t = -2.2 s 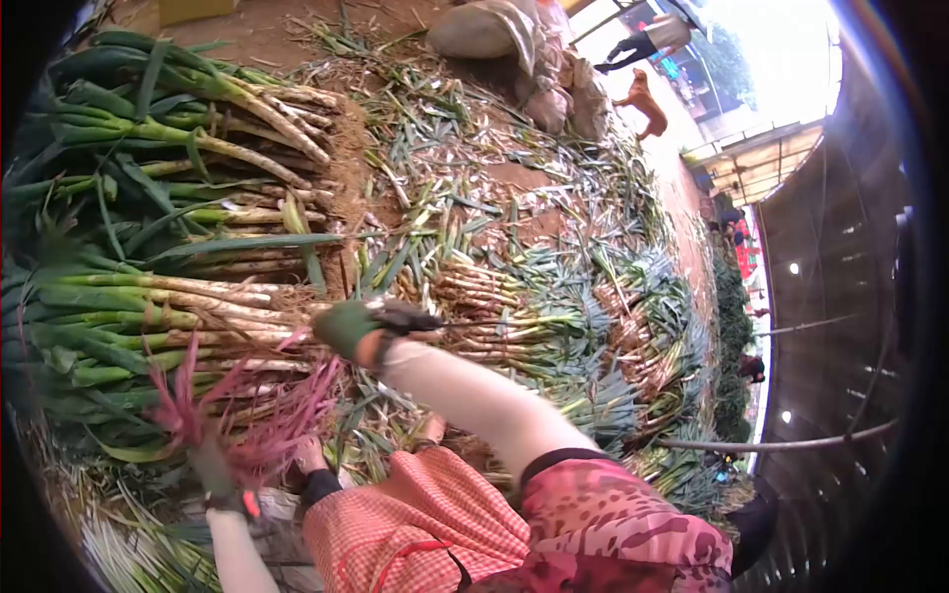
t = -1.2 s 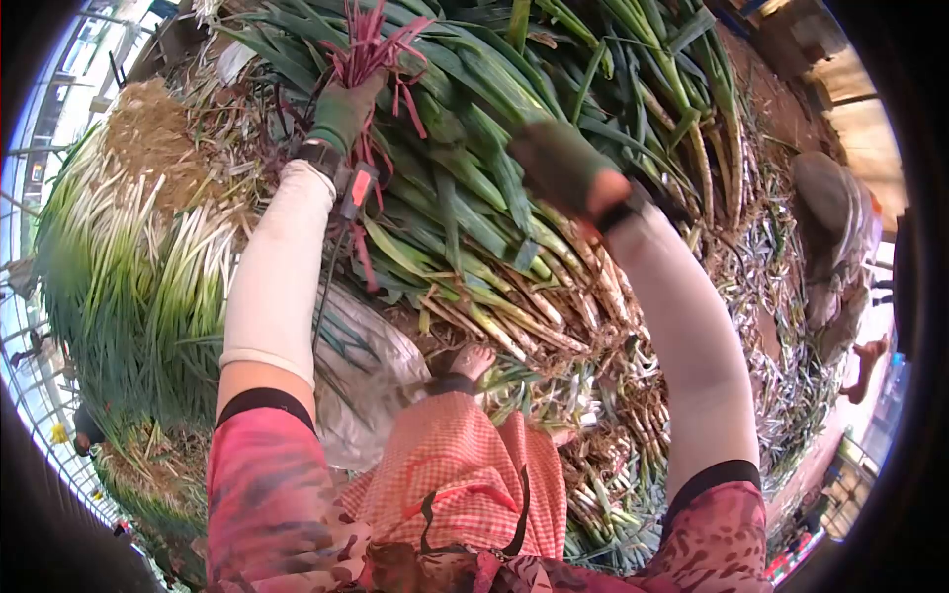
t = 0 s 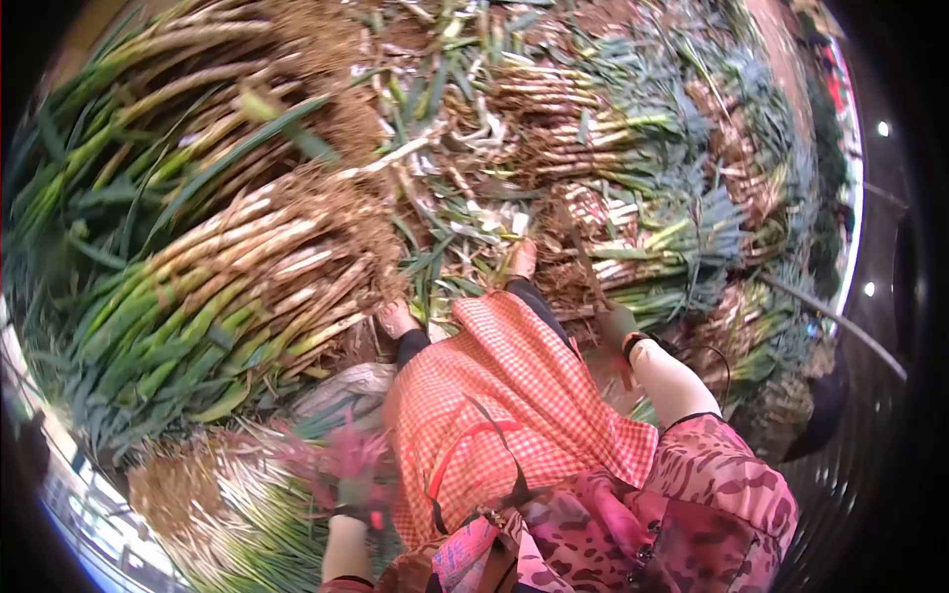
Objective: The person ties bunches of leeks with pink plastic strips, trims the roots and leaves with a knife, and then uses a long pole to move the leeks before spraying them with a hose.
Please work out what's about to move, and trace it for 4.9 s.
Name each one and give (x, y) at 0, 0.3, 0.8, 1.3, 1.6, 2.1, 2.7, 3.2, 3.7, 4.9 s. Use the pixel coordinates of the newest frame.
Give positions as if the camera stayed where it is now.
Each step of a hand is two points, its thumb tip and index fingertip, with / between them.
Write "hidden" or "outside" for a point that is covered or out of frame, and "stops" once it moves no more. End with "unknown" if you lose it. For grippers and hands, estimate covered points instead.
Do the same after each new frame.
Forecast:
long knife with orange handle: (586, 267) (623, 273) (667, 258) (712, 231) (696, 225) (698, 214) (680, 246) (656, 252) (711, 177) (271, 145)
bunch of pink plastic strips: (348, 460) (434, 283) (559, 241) (631, 246) (635, 257) (633, 255) (594, 259) (580, 225) (422, 342) (181, 309)
bundle of leeks: (652, 264) (652, 264) (652, 264) (652, 264) (669, 260) (672, 242) (646, 252) (607, 262) (592, 263) (170, 293)
left hand: (342, 453)/(332, 445) (448, 314)/(433, 304) (558, 260)/(558, 245) (646, 269)/(638, 264) (651, 275)/(647, 275) (652, 271)/(652, 273) (607, 277)/(606, 262) (607, 281)/(594, 280) (534, 346)/(518, 348) (165, 310)/(170, 300)
right hand: (595, 304)/(595, 304) (628, 313)/(622, 318) (653, 287)/(650, 288) (706, 241)/(705, 241) (692, 232)/(701, 228) (691, 235)/(690, 236) (671, 261)/(666, 260) (648, 281)/(637, 286) (691, 248)/(685, 263) (313, 202)/(319, 211)

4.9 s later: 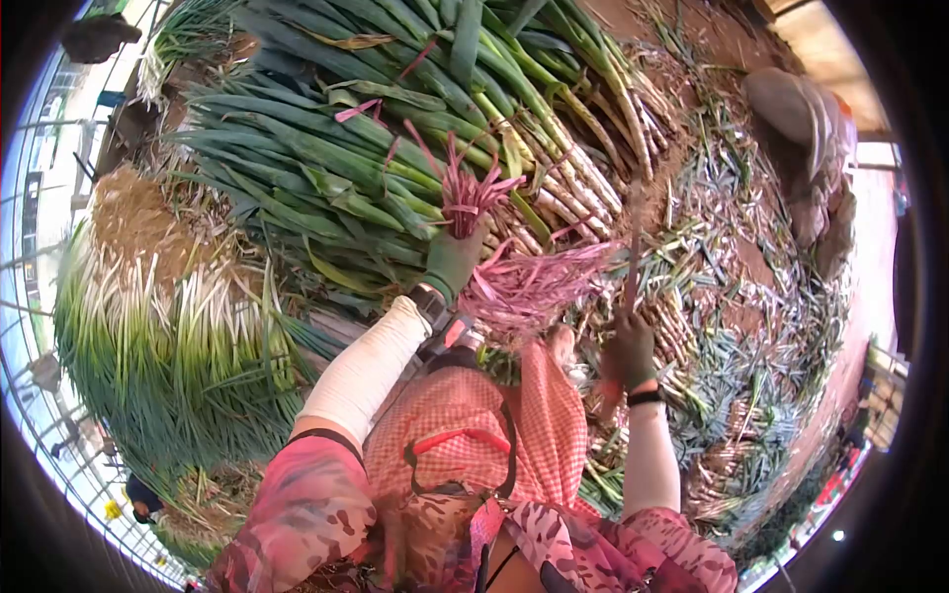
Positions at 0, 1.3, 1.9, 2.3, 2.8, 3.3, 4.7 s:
long knife with orange handle: (633, 267) hidden (611, 213) (665, 250) (580, 220) (576, 268) (552, 176)
bunch of pink plastic strips: (497, 245) (552, 204) (538, 201) (505, 231) (349, 173) (372, 447) (280, 238)
left hand: (488, 229)/(492, 226) (558, 178)/(540, 177) (548, 170)/(551, 181) (488, 211)/(490, 214) (341, 168)/(344, 169) (359, 469)/(362, 463) (285, 193)/(283, 183)
right hand: (621, 312)/(612, 314) (620, 232)/(619, 236) (644, 263)/(641, 260) (688, 282)/(685, 281) (630, 273)/(623, 273) (603, 295)/(603, 302) (572, 274)/(569, 267)

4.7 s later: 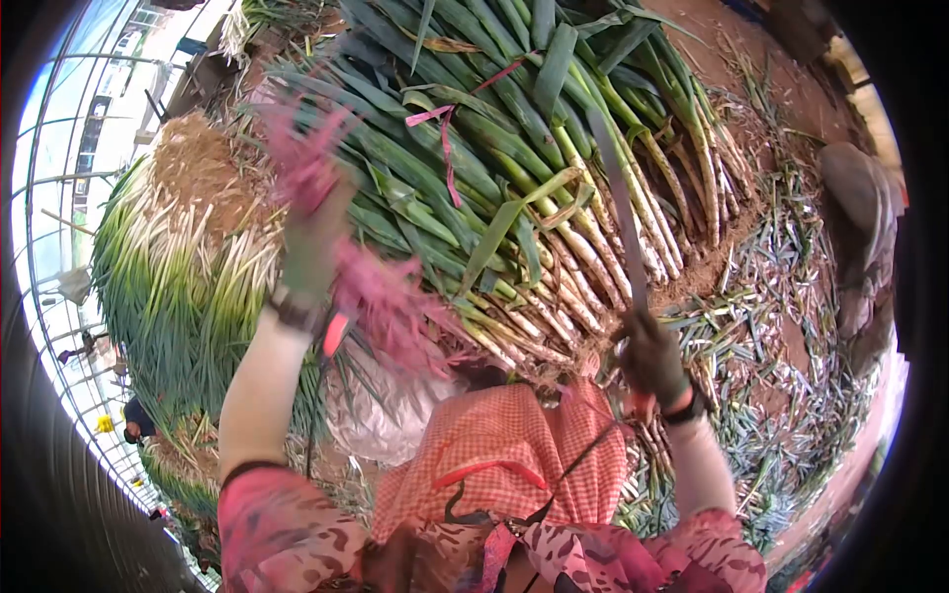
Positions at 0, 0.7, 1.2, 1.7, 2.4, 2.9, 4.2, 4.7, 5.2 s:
long knife with orange handle: (626, 230) (538, 115) (649, 362) (604, 503) (583, 543) (605, 552) hidden hidden (813, 402)
bunch of pink plastic strips: (341, 237) (473, 109) (458, 160) (423, 409) (611, 439) (717, 421) (888, 352) (872, 421) (828, 491)
left hand: (354, 194)/(353, 181) (498, 93)/(489, 108) (469, 133)/(472, 132) (431, 380)/(422, 382) (589, 463)/(590, 433) (720, 433)/(711, 417) (867, 385)/(865, 376) (868, 429)/(870, 422) (825, 494)/(826, 492)
right hand: (622, 333)/(621, 325) (551, 157)/(552, 158) (656, 409)/(651, 411) (575, 527)/(567, 525) (550, 555)/(551, 551) (582, 557)/(580, 553) (746, 496)/(742, 493) (774, 495)/(770, 496) (850, 381)/(849, 374)

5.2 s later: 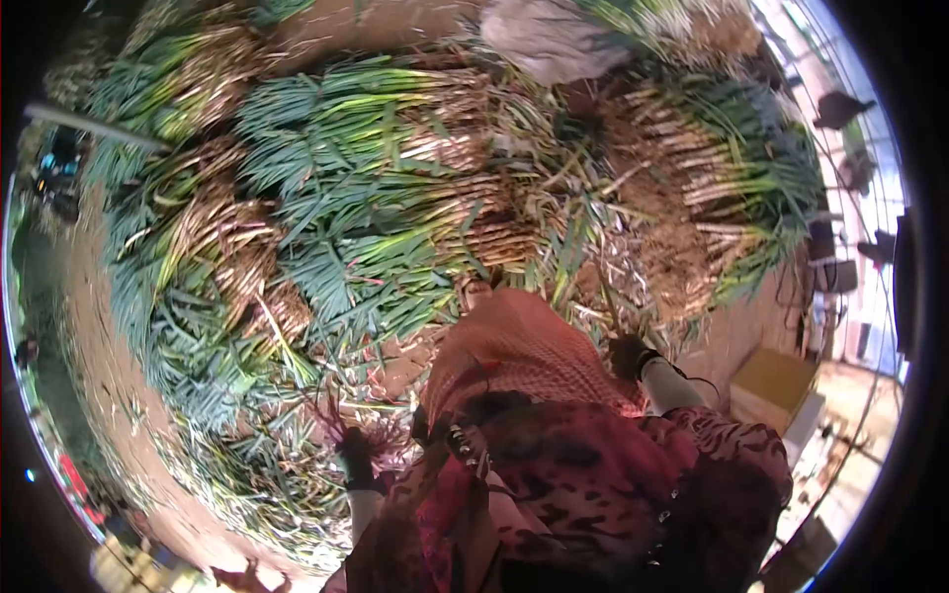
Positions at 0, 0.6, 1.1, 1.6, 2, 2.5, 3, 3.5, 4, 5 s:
long knife with orange handle: (609, 301) (522, 221) (452, 174) (449, 182) (463, 233) (460, 212) (447, 95) (476, 180) (506, 213) (492, 221)
bunch of pink plastic strips: (360, 434) (364, 300) (354, 263) (366, 263) (344, 262) (328, 276) (276, 214) (343, 247) (382, 271) (367, 270)
bundle of leeks: (400, 219) (400, 219) (400, 223) (397, 235) (402, 270) (400, 260) (357, 188) (336, 194) stops
bundle of leeks: (400, 274) (400, 274) (400, 274) (400, 274) (400, 274) (400, 274) (400, 274) (400, 274) (448, 266) (431, 266)
left hand: (356, 429)/(358, 430) (351, 294)/(353, 305) (343, 247)/(343, 249) (364, 261)/(363, 259) (346, 258)/(343, 259) (328, 270)/(329, 271) (245, 168)/(247, 161) (352, 260)/(349, 252) (385, 268)/(381, 262) (370, 270)/(370, 273)
right hand: (614, 363)/(618, 362) (529, 265)/(523, 258) (455, 193)/(457, 193) (449, 208)/(452, 208) (462, 265)/(466, 269) (460, 243)/(462, 249) (446, 124)/(444, 131) (480, 195)/(483, 198) (506, 242)/(504, 237) (483, 245)/(483, 238)

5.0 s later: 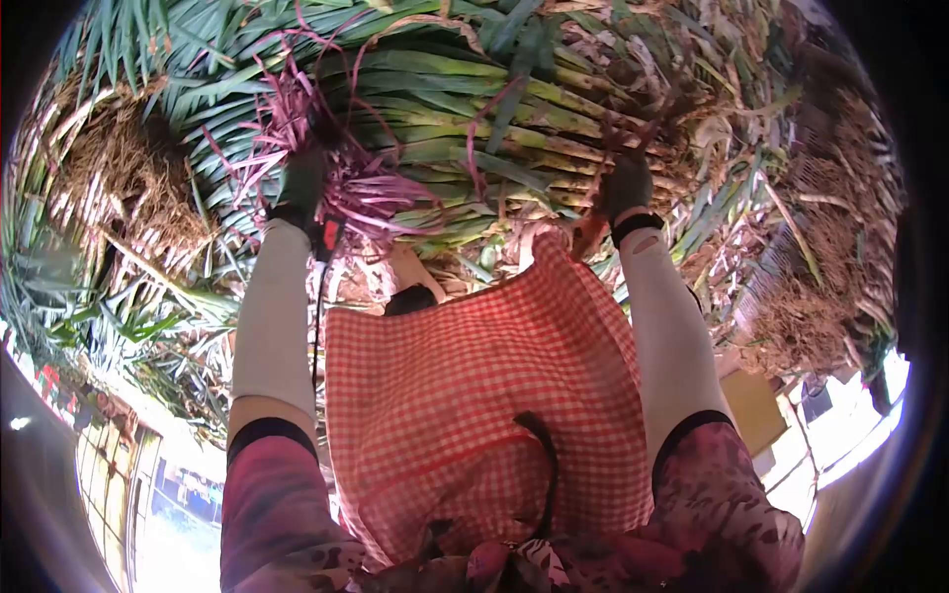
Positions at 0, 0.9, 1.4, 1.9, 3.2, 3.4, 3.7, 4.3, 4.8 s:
long knife with orange handle: (649, 133) (714, 218) (767, 454) (835, 517) hidden hidden hidden (882, 370) (884, 365)
bunch of pink plastic strips: (319, 156) outside outside hidden hidden hidden hidden hidden (895, 303)
bundle of leeks: (452, 126) (520, 383) (696, 570) hidden hidden hidden hidden (881, 287) (881, 287)
left hand: (326, 159)/(326, 163) outside outside unknown
right hand: (608, 171)/(613, 154) (666, 321)/(672, 311) (720, 511)/(716, 498) (818, 541)/(822, 527) unknown

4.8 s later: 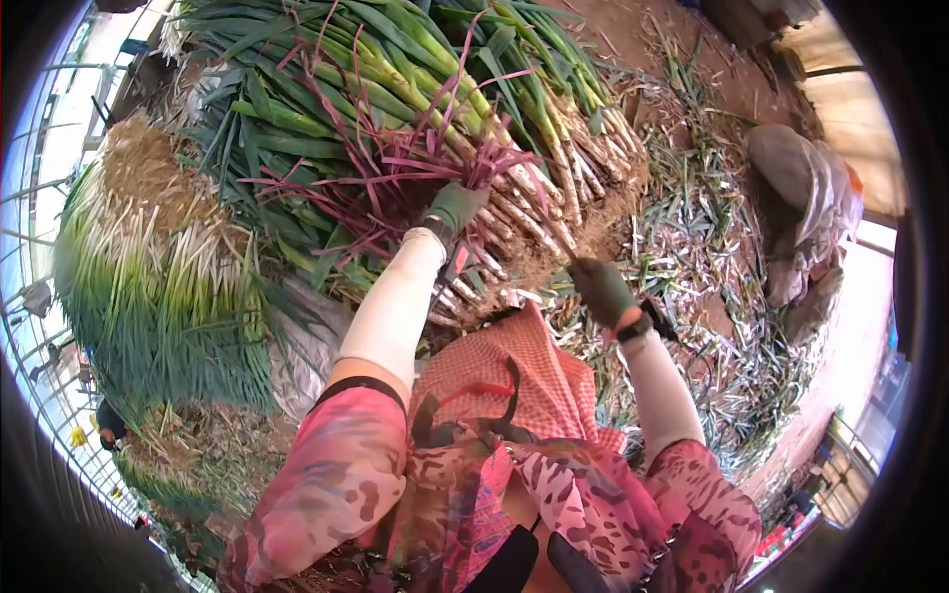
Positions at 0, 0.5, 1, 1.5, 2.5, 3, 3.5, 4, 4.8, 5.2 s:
long knife with orange handle: (552, 225) (573, 219) (546, 134) (371, 85) (531, 194) (600, 296) (577, 315) (569, 405) (731, 398) (759, 351)
bunch of pink plastic strips: (423, 170) (388, 209) (269, 321) (263, 50) (220, 146) (217, 496) (388, 492) (363, 481) (607, 343) (608, 249)
left hand: (482, 200)/(483, 193) (430, 261)/(425, 259) (242, 299)/(250, 305) (273, 59)/(271, 58) (225, 134)/(226, 126) (185, 531)/(199, 525) (391, 497)/(395, 495) (366, 486)/(364, 480) (603, 373)/(592, 367) (608, 279)/(594, 281)
right hand: (576, 274)/(578, 275) (624, 273)/(620, 263) (557, 244)/(547, 225) (400, 131)/(400, 132) (566, 264)/(560, 261) (621, 341)/(619, 341) (591, 362)/(592, 367) (588, 451)/(585, 450) (711, 426)/(707, 429) (743, 382)/(739, 384)

